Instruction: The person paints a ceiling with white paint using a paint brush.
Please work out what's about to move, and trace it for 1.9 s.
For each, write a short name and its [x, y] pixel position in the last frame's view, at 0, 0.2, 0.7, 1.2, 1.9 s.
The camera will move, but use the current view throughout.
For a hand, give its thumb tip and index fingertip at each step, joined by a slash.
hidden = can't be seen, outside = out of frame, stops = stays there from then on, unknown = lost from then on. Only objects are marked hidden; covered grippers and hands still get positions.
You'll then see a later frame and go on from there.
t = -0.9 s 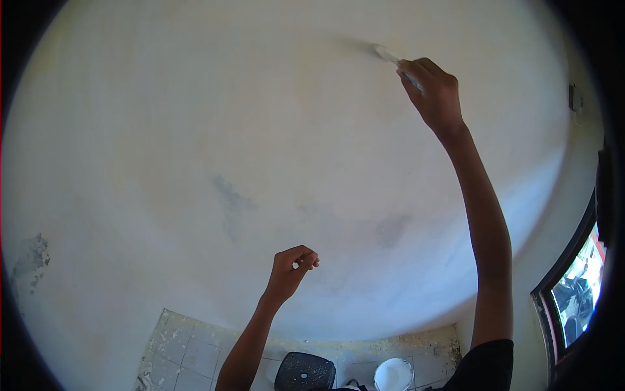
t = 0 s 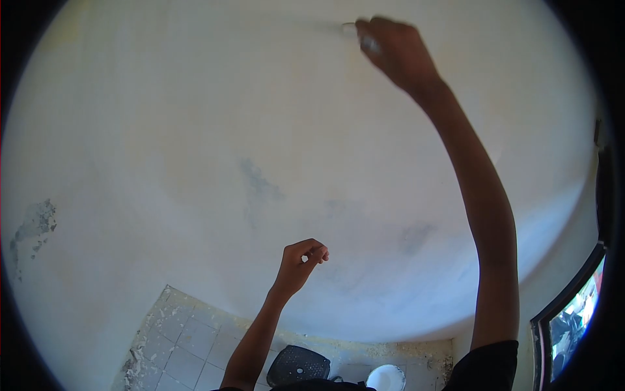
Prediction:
paint brush: [357, 33] [349, 95] [383, 47] [284, 133] [320, 201]
left hand: [322, 247]/[324, 255] [321, 245]/[324, 252] [337, 226]/[339, 234] unknown
right hand: [362, 46]/[354, 34] [355, 123]/[347, 114] [383, 58]/[384, 53] [287, 155]/[284, 154] [323, 214]/[326, 211]

